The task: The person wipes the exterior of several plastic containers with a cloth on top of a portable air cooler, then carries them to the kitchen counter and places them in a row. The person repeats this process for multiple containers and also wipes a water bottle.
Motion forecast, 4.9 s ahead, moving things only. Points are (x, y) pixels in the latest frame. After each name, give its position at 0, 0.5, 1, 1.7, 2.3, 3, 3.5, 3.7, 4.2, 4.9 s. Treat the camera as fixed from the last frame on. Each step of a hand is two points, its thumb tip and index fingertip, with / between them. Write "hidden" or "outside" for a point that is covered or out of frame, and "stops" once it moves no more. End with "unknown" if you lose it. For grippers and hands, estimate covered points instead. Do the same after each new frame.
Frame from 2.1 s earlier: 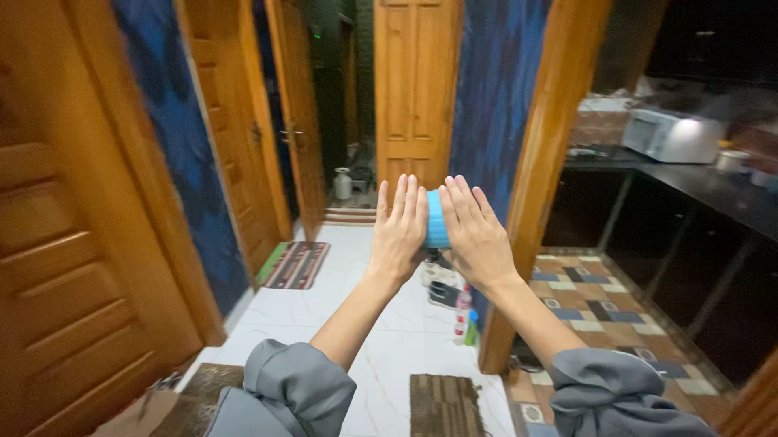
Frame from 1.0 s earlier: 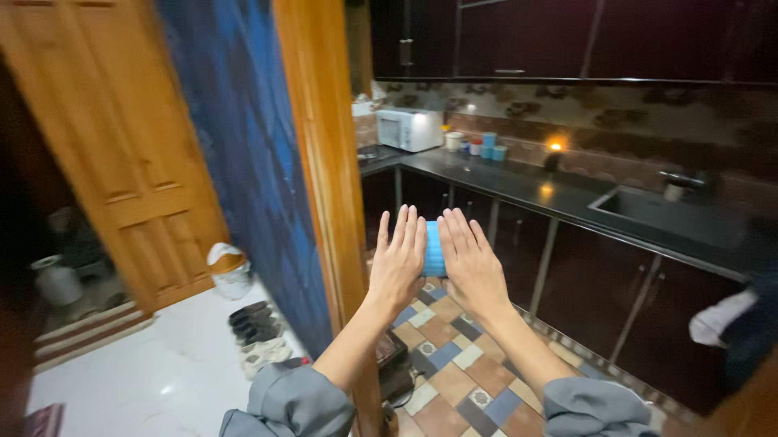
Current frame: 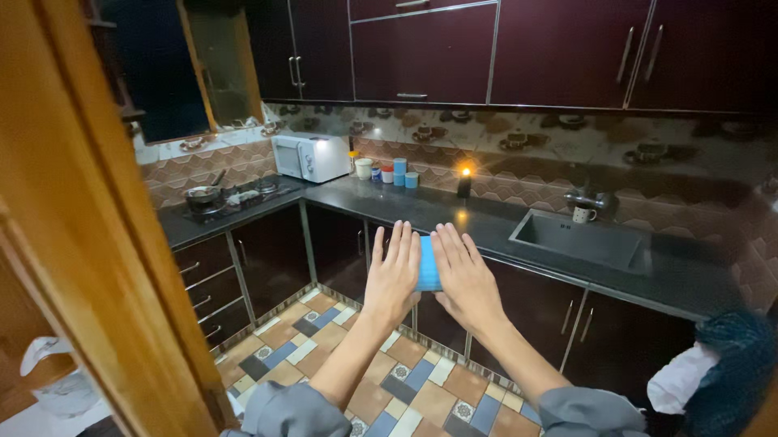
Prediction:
blue ribbed plastic container with pale lid: (428, 263) (426, 234) (404, 203) (391, 168) (384, 156) (384, 155) (399, 158) (405, 158) (413, 158) (414, 160)
left hand: (412, 297)/(414, 233) (413, 259)/(415, 212) (395, 219)/(396, 186) (384, 181)/(383, 157) (381, 171)/(375, 148) (383, 165)/(378, 153) (393, 164)/(392, 148) (397, 165)/(398, 151) (403, 163)/(405, 152) (403, 164)/(408, 154)
right hand: (439, 290)/(435, 232) (434, 255)/(430, 211) (409, 216)/(405, 184) (396, 181)/(391, 154) (387, 167)/(387, 141) (379, 159)/(391, 155) (397, 165)/(409, 159) (402, 164)/(414, 157) (411, 166)/(424, 161) (416, 170)/(425, 164)

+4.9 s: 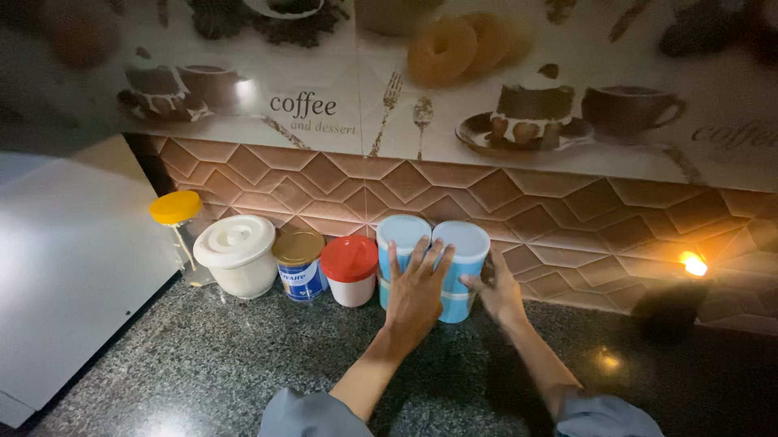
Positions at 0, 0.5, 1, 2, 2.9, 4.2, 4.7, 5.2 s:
left hand: (430, 289)/(451, 248) (439, 283)/(456, 250) (440, 289)/(457, 252) outside/(581, 374) unknown
right hand: (464, 280)/(485, 246) (474, 275)/(490, 242) (479, 273)/(495, 240) outside/(632, 366) unknown

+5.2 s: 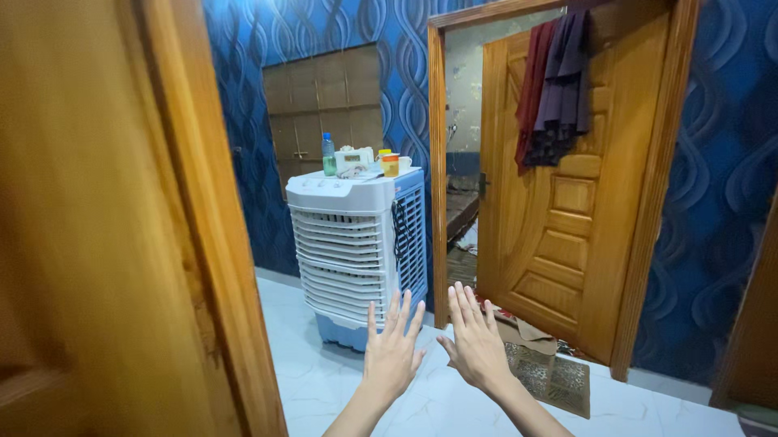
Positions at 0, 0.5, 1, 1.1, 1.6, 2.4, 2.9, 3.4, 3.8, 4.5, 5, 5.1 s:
small round patterned lid: hidden hidden hidden hidden hidden (388, 149) (388, 149) (387, 149) (379, 155) (362, 168) stops
left hand: (425, 351)/(420, 302) (414, 281)/(409, 246) (394, 227)/(391, 200) (390, 223)/(386, 196) (371, 207)/(368, 185) (358, 181)/(355, 163) (369, 168)/(368, 151) (378, 166)/(376, 150) (375, 168)/(374, 154) (364, 166)/(361, 159) stops
right hand: (439, 337)/(452, 286) (426, 270)/(434, 233) (399, 223)/(405, 195) (395, 217)/(402, 190) (376, 198)/(382, 176) (359, 175)/(362, 157) (368, 160)/(373, 145) (383, 155)/(385, 151) (380, 152)/(381, 150) (363, 160)/(361, 158) (367, 157)/(369, 145) (372, 154)/(376, 139)

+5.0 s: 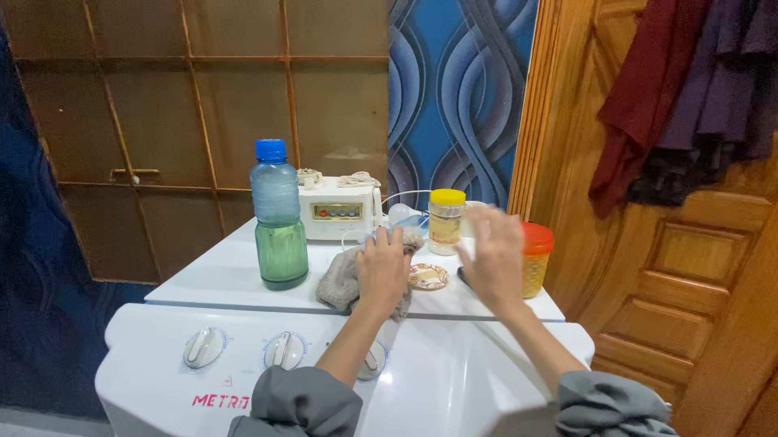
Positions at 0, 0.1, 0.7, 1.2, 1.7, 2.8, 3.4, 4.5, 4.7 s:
plastic jar with orange-red lid: (534, 260) (534, 260) (490, 230) (430, 268) (426, 258) (416, 255) (423, 250) (435, 258) (430, 255)
grey cleaning cloth: (343, 282) (344, 280) (338, 282) (330, 285) (382, 276) (354, 280) (370, 283) (392, 277) (385, 284)
left hand: (410, 258)/(398, 236) (410, 257)/(399, 235) (395, 257)/(387, 227) (383, 255)/(377, 225) (397, 223)/(384, 200) (371, 224)/(379, 208) (399, 233)/(411, 221) (429, 238)/(446, 230) (413, 245)/(431, 240)
right hand: (457, 249)/(471, 213) (471, 239)/(509, 194) (465, 228)/(524, 202) (412, 263)/(449, 225) (416, 270)/(436, 236) (405, 280)/(428, 227) (409, 276)/(433, 226) (421, 274)/(443, 222) (417, 275)/(439, 226)

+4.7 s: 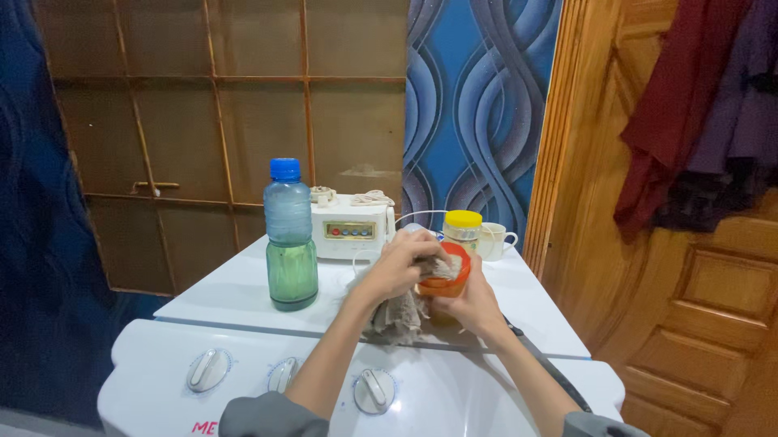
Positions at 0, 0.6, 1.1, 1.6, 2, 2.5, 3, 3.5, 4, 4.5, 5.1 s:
grey cleaning cloth: (396, 311) (375, 312) (360, 308) (369, 307) (401, 304) (401, 303) (381, 311) (375, 312) (398, 312) (381, 314) (398, 312)
left hand: (427, 270)/(446, 266) (415, 268)/(414, 253) (416, 274)/(423, 260) (445, 275)/(450, 260) (412, 260)/(416, 249) (400, 257)/(396, 241) (417, 271)/(420, 255) (422, 276)/(433, 261) (406, 265)/(406, 250) (414, 273)/(425, 259) (408, 268)/(408, 253)
right hand: (431, 301)/(455, 250) (428, 292)/(469, 263) (424, 294)/(472, 268) (439, 293)/(485, 262) (441, 296)/(477, 253) (434, 298)/(468, 257) (428, 297)/(473, 262) (438, 296)/(475, 253) (433, 298)/(468, 266) (434, 294)/(475, 265) (430, 302)/(465, 260)

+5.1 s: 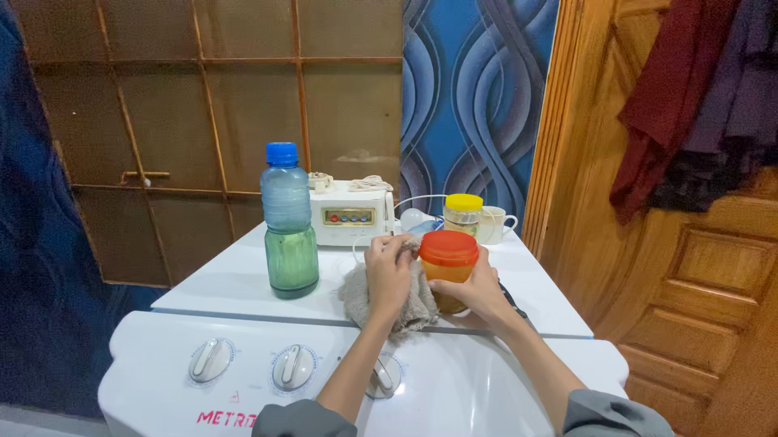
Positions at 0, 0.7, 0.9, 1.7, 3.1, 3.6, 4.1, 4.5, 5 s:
plastic jar with orange-red lid: (449, 268) (448, 264) (447, 266) (453, 262) (456, 249) (449, 250) (451, 243) (465, 235) (489, 241)
grey cleaning cloth: (399, 297) (390, 295) (396, 298) (400, 290) (398, 295) (399, 296) (398, 297) (399, 298) (375, 297)
left hand: (408, 253)/(408, 238) (408, 252)/(412, 241) (399, 250)/(398, 234) (405, 236)/(405, 228) (418, 239)/(430, 219) (407, 240)/(416, 223) (408, 248)/(412, 236) (415, 246)/(410, 231) (444, 276)/(449, 262)
right hand: (431, 287)/(465, 244) (431, 286)/(477, 237) (432, 287)/(470, 241) (437, 282)/(479, 240) (439, 255)/(472, 233) (444, 256)/(465, 233) (453, 250)/(480, 224) (462, 240)/(492, 228) (483, 236)/(518, 243)

